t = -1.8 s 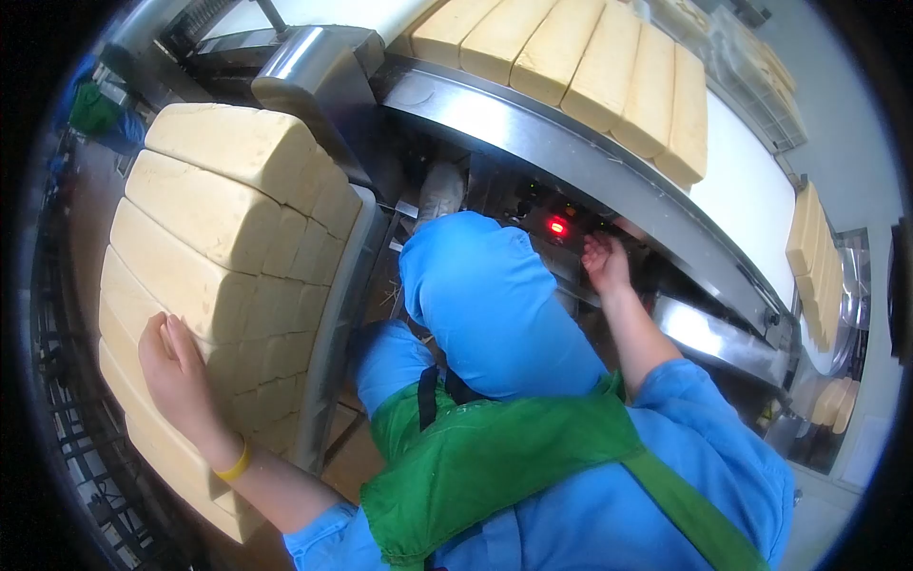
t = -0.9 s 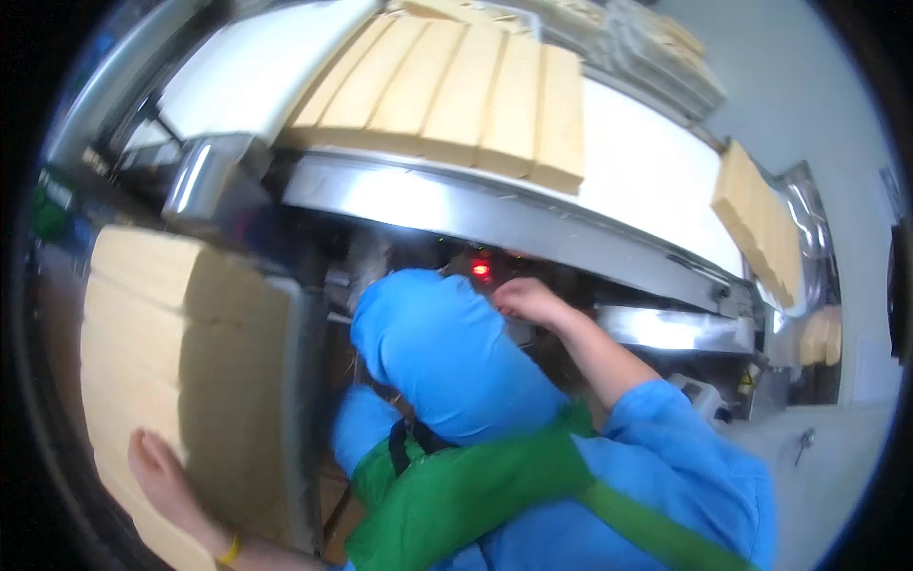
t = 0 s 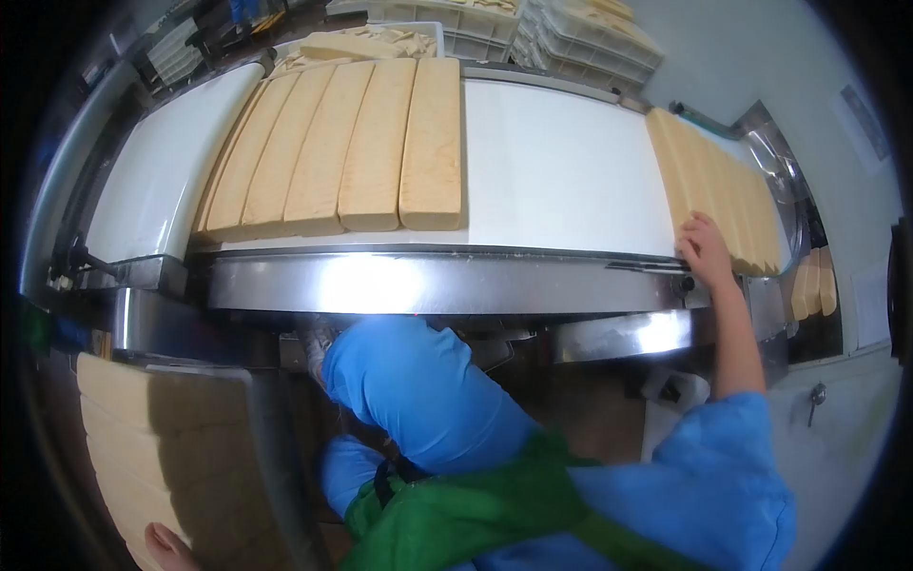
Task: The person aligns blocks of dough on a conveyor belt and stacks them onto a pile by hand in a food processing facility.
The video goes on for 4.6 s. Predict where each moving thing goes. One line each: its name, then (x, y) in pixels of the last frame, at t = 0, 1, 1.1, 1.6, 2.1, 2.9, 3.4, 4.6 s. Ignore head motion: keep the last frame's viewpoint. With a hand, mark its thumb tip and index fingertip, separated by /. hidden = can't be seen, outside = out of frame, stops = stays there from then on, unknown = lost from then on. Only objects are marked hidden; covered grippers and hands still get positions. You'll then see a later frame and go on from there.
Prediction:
long pale dough block: (673, 174) (656, 194) (656, 194) (667, 173) (597, 141) stops
long pale dough block: (693, 183) (693, 183) (693, 183) (693, 183) (685, 176) (577, 152) (577, 152) (466, 126)
long pale dough block: hidden hidden hidden (700, 179) (700, 179) (694, 177) (658, 164) (576, 118)
left hand: (149, 520)/(144, 520) (162, 534)/(155, 533) (162, 537)/(154, 536) (158, 533)/(155, 531) (158, 535)/(154, 533) (165, 544)/(159, 541) (168, 551)/(162, 549) (168, 551)/(163, 548)
right hand: (685, 239)/(685, 234) (440, 380)/(433, 374) (449, 377)/(440, 373) (671, 209)/(690, 191) (692, 214)/(702, 199) (690, 212)/(711, 199) (661, 203)/(675, 193) (449, 209)/(451, 168)

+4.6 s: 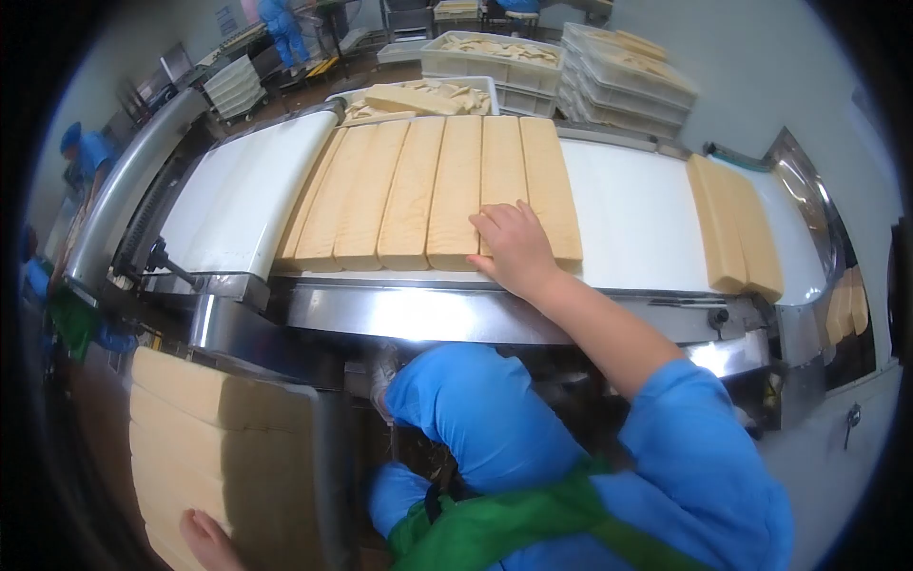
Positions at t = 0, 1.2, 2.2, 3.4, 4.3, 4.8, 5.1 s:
long pale dough block: (502, 183) (451, 189) stops
long pale dough block: (738, 228) (713, 212) (658, 205) (400, 257) stops
long pale dough block: (759, 236) (759, 236) (688, 206) (430, 276) stops
right hand: (476, 259)/(478, 225) (721, 246)/(728, 243) (680, 228)/(697, 227) (497, 307)/(492, 271) (411, 451)/(404, 428) stops

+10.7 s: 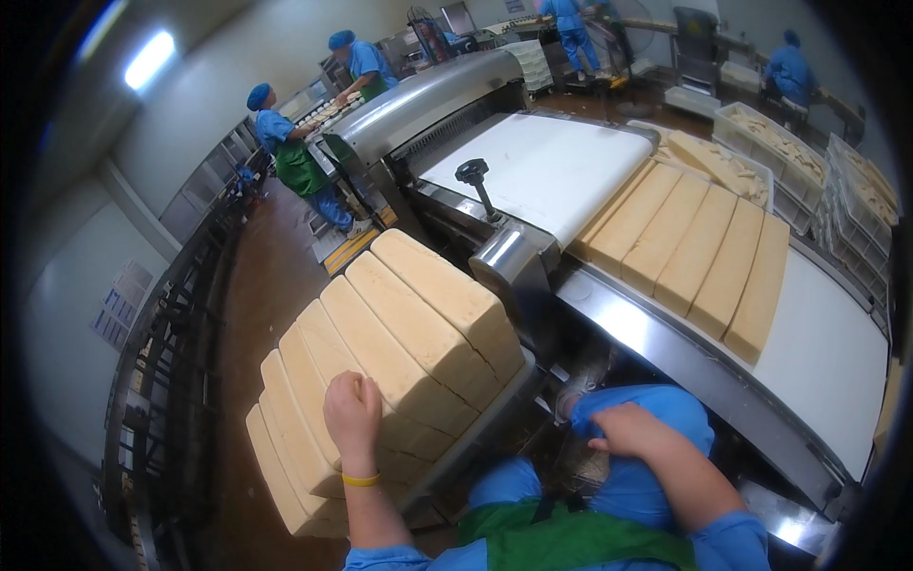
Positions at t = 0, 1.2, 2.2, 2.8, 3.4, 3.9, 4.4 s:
right hand: (592, 447)/(601, 429) (592, 447)/(601, 428) (591, 444)/(599, 424) (590, 443)/(595, 421) (582, 447)/(585, 425) (634, 388)/(623, 389) (642, 402)/(643, 405)

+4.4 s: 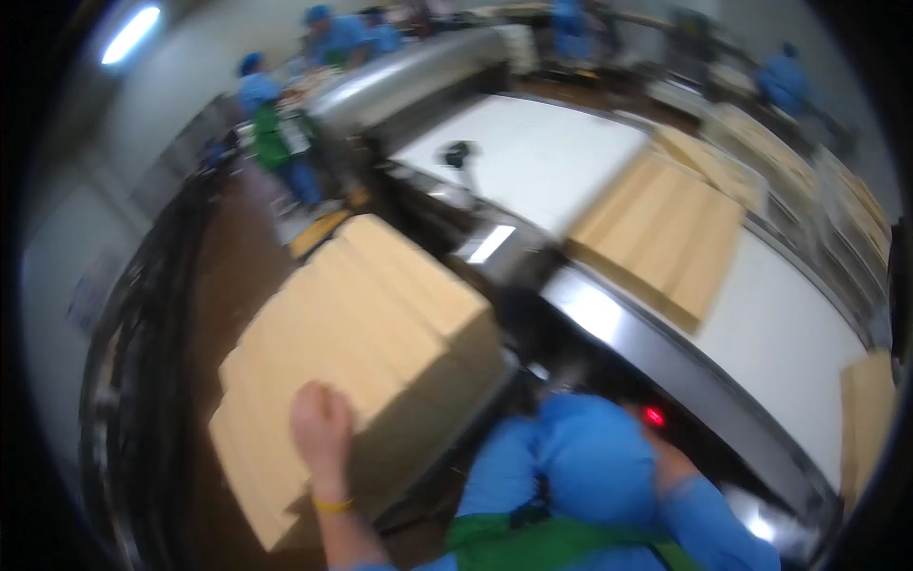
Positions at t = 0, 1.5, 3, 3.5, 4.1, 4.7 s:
long pale dough block: hidden hidden hidden (799, 310) (739, 265) (739, 265)
left hand: (333, 397)/(325, 394) (492, 396)/(482, 375) (733, 433)/(742, 422) (649, 403)/(651, 405) (570, 406)/(573, 406) (538, 407)/(540, 410)
right hand: (622, 403)/(622, 405) (745, 475)/(739, 472) unknown

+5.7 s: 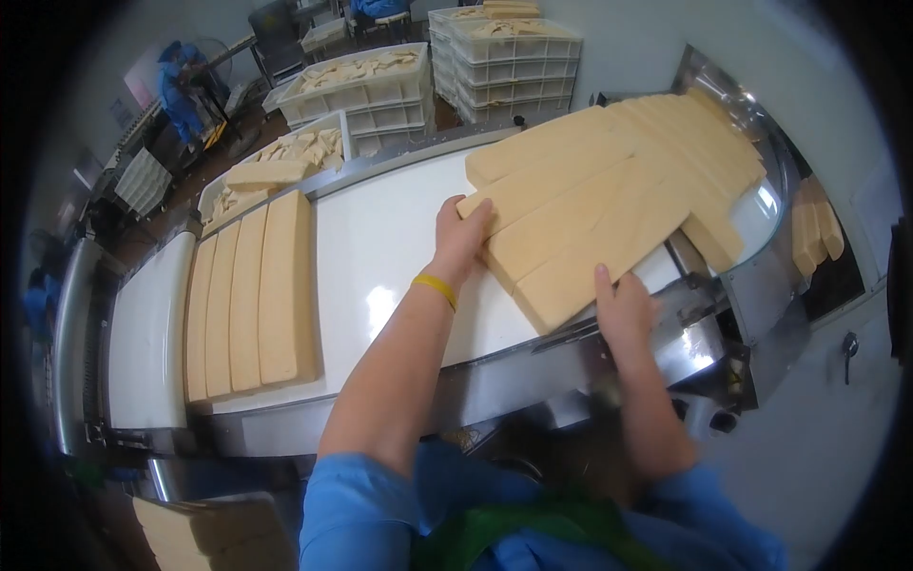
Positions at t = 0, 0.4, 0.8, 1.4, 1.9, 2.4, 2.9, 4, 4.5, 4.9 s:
long pale dough block: (545, 183) (516, 180) (427, 186) (328, 266) (321, 287) (297, 288) (281, 293) (220, 339) stops
long pale dough block: (571, 217) (543, 236) (476, 236) (382, 262) (382, 262) (382, 262) (382, 262) (353, 253) (335, 267) (336, 268)
long pale dough block: (599, 257) (579, 277) (530, 261) (431, 232) (431, 232) (431, 232) (431, 232) (395, 225) (386, 261) (361, 273)
long pale dough block: (702, 221) (702, 221) (702, 221) (641, 194) (591, 245) (492, 277) (492, 277) (492, 277) (492, 277) (461, 266)
long pale dough block: (531, 146) (531, 146) (531, 146) (531, 146) (531, 146) (499, 144) (593, 115) (483, 230) stops
left hand: (484, 200)/(469, 198) (483, 146)/(465, 157) (366, 236)/(353, 215) (343, 329)/(326, 317) (338, 339)/(316, 331) (358, 372)/(308, 330) (321, 366)/(290, 343) (374, 356)/(337, 333) (275, 353)/(306, 327) (297, 352)/(327, 350)
right hand: (600, 268)/(612, 279) (601, 290)/(586, 303) (525, 304)/(524, 283) (676, 247)/(696, 199) (675, 259)/(658, 272) (463, 164)/(452, 135) (584, 101)/(609, 84) (376, 322)/(403, 272) (409, 309)/(396, 295) (501, 345)/(518, 297)

